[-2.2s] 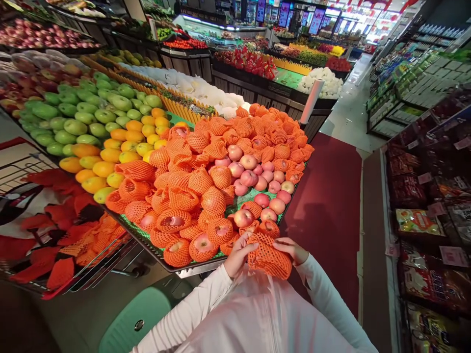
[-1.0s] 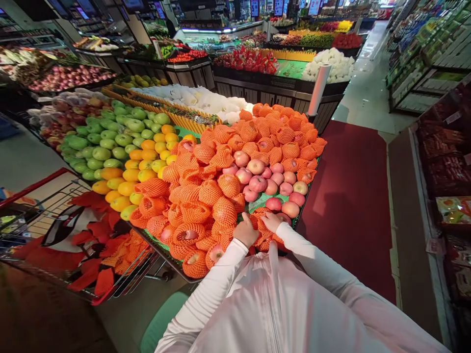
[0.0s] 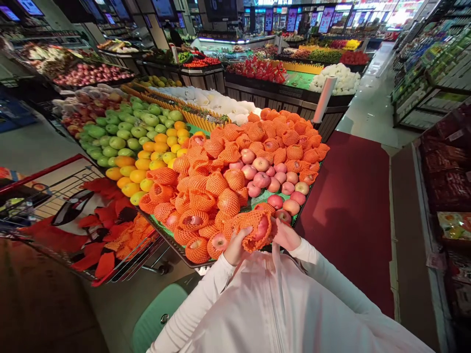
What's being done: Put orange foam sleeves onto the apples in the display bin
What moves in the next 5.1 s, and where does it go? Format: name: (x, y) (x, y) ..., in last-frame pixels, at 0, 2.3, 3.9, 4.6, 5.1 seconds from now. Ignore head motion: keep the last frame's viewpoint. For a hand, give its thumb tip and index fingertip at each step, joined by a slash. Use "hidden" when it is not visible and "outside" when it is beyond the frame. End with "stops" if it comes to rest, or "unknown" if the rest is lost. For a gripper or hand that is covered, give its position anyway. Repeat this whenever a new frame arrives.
orange foam net sleeve: (254, 230) hidden (279, 234) stops
red-yellow apple: hidden hidden (186, 234) (259, 222) (263, 223)
left hand: (251, 227)/(255, 218) (253, 233)/(257, 221) (195, 241)/(179, 223) (241, 223)/(243, 200) (203, 170)/(197, 166)

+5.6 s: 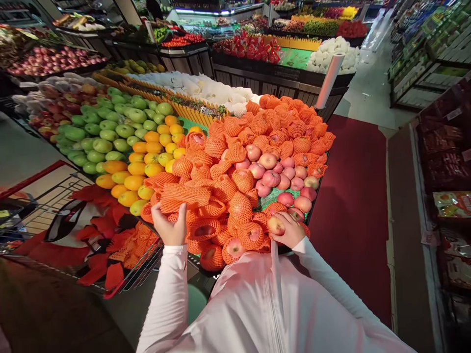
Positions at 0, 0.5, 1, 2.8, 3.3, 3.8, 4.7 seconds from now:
red-yellow apple: (277, 226) (274, 229) hidden hidden (298, 262) (295, 264) (319, 267)
orange foam net sleeve: (175, 194) (145, 225) (281, 263) (308, 253) (299, 261) (293, 263) (316, 264)

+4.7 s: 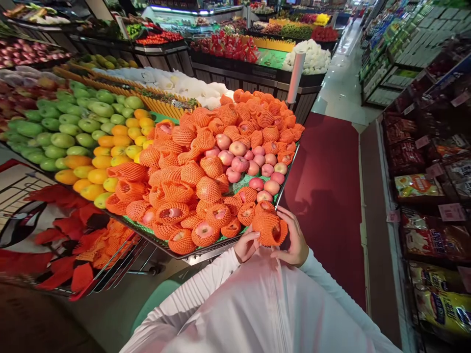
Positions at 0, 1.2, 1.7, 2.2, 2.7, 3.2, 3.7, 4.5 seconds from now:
orange foam net sleeve: hidden hidden hidden hidden (182, 191) (170, 225) (198, 209) (321, 183)
right hand: (272, 255)/(278, 213) (231, 195)/(229, 180) (219, 179)/(221, 168) (185, 141)/(194, 145) (188, 172)/(192, 170) (188, 215)/(186, 217) (203, 207)/(203, 208) (329, 177)/(334, 182)

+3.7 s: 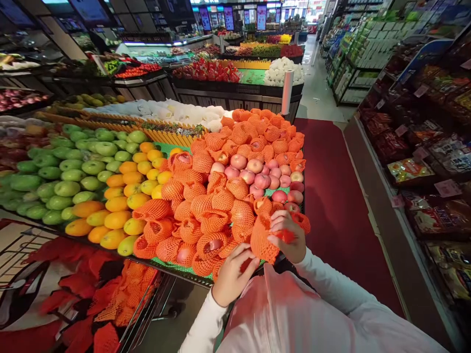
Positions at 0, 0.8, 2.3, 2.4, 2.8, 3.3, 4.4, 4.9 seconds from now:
orange foam net sleeve: (265, 238) (352, 186) (329, 214) (321, 225) (301, 242) (300, 252) (281, 219) (297, 212)
pink-red apple: hidden (296, 189) (278, 216) (278, 216) (278, 216) (278, 216) hidden (296, 213)
left hand: (257, 259)/(260, 260) (305, 195)/(302, 193) (306, 216)/(298, 205) (310, 220)/(306, 212) (290, 250)/(289, 242) (287, 242)/(288, 238) (274, 221)/(273, 224) (286, 210)/(285, 218)
right hand: (269, 235)/(270, 236) (360, 180)/(363, 183) (324, 206)/(317, 202) (320, 215)/(312, 211) (302, 217)/(303, 218) (299, 242)/(290, 243) (272, 208)/(273, 211) unknown

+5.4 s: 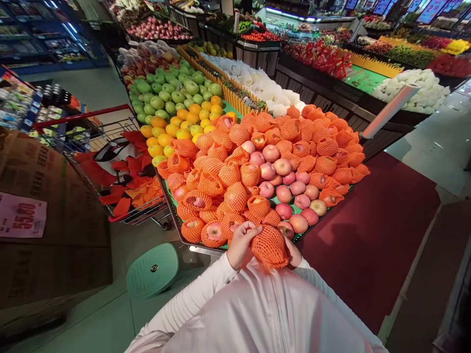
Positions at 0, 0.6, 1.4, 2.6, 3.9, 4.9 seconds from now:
orange foam net sleeve: (270, 246) (271, 250) (257, 233) (262, 234) (260, 227) (265, 224)
pink-red apple: (270, 245) (271, 248) (257, 233) (262, 235) (260, 227) hidden
left hand: (263, 228)/(255, 233) (261, 230)/(272, 229) (237, 221)/(256, 217) unknown

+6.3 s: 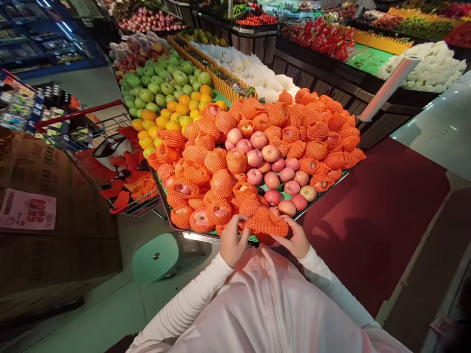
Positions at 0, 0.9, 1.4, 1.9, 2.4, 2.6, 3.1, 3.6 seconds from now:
orange foam net sleeve: (266, 225) (285, 233) (252, 235) (215, 222) (199, 225) (192, 216) (192, 198) (194, 198)
pink apple: (274, 212) (274, 212) (274, 212) (274, 212) (273, 214) (275, 213) (281, 209) (288, 199)
left hand: (246, 228)/(249, 222) (274, 242)/(272, 234) (243, 226)/(240, 227) (224, 231)/(221, 233) (206, 233)/(203, 235) (203, 224)/(199, 227) (202, 207)/(197, 207) (192, 202)/(184, 202)
right hand: (272, 236)/(276, 226) (298, 240)/(297, 241) (289, 240)/(287, 235) (280, 224)/(270, 208) (270, 218)/(271, 205) (272, 218)/(275, 205) (273, 214)/(291, 203) (276, 204)/(297, 192)

